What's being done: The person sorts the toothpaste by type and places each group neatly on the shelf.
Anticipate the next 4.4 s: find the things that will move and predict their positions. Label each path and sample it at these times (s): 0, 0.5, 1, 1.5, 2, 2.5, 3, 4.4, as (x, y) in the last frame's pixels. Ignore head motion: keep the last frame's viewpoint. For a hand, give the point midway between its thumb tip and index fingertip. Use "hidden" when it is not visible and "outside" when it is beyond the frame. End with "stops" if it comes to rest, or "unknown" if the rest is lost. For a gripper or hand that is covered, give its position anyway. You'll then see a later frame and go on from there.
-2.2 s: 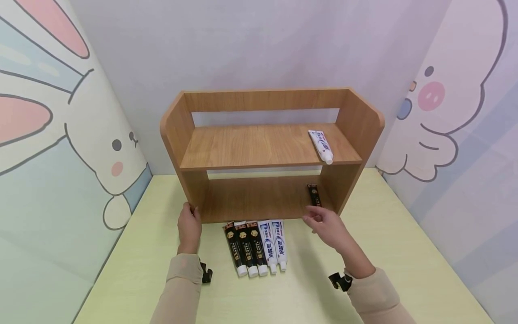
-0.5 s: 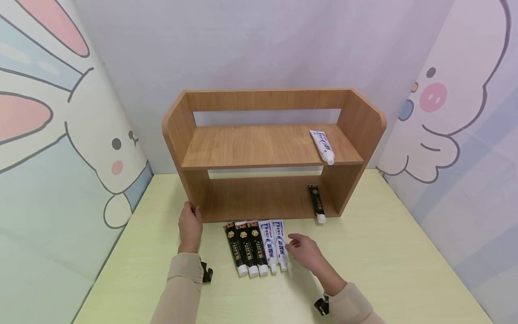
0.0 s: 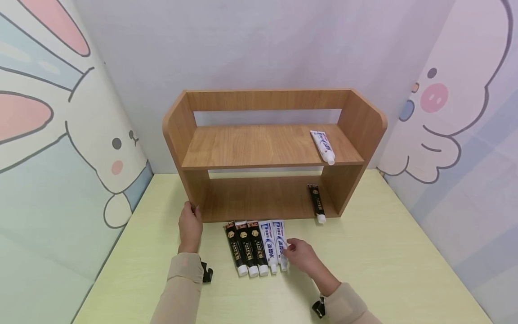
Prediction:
white and blue toothpaste tube: (280, 243) (280, 243) (280, 244) (280, 243) (281, 243) (282, 243) (285, 242) (289, 228)
right hand: (286, 250) (285, 253) (281, 258) (282, 256) (284, 255) (288, 255) (291, 254) (296, 241)

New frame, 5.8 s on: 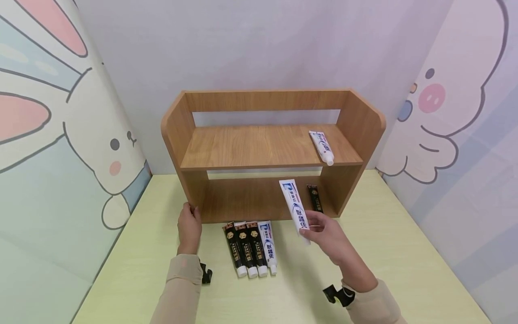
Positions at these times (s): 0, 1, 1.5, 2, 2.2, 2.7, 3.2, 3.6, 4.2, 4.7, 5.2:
white and blue toothpaste tube: (296, 209) (300, 190) (300, 179) (300, 165) (297, 162) (295, 156) (293, 152) stops
right hand: (303, 224) (308, 205) (307, 191) (305, 176) (304, 171) (301, 164) (298, 158) (297, 155) stops

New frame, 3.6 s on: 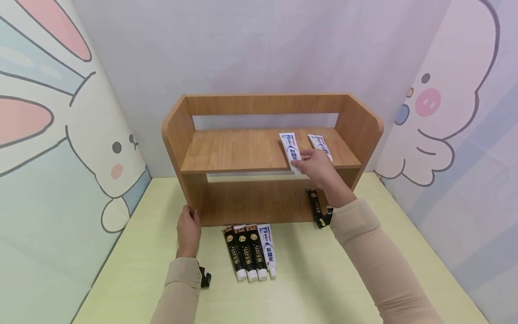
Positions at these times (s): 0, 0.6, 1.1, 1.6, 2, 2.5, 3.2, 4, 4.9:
right hand: (296, 157) (297, 155) (297, 155) (297, 154) (296, 155) (299, 155) (302, 164) (300, 184) (290, 203)

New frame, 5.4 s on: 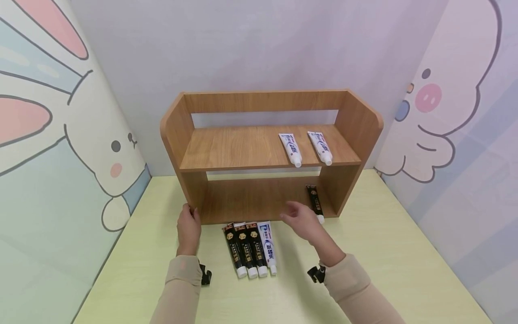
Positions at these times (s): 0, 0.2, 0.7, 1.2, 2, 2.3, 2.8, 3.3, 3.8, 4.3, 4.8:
right hand: (284, 211) (282, 216) (276, 228) (274, 236) (273, 247) (272, 251) (269, 257) (270, 256) (270, 256) (271, 254) (273, 252)

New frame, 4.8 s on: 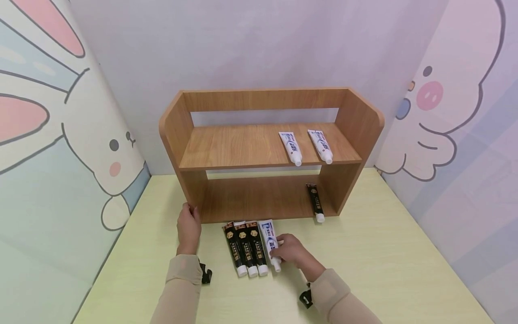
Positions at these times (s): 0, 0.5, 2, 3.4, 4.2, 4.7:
white and blue toothpaste tube: (270, 244) (271, 242) (270, 230) (269, 211) (265, 191) (263, 180)
right hand: (273, 252) (274, 249) (273, 237) (273, 219) (269, 199) (264, 185)

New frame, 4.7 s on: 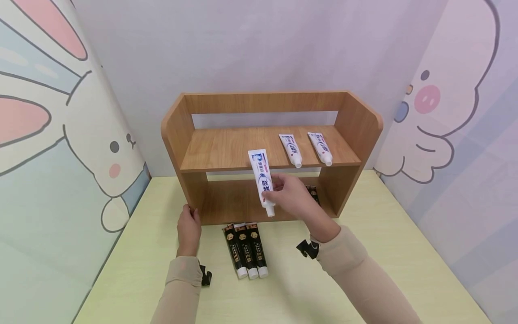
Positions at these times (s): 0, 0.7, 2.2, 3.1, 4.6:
white and blue toothpaste tube: (263, 181) (260, 165) (263, 152) stops
right hand: (264, 186) (261, 169) (264, 153) (263, 153) (265, 148)

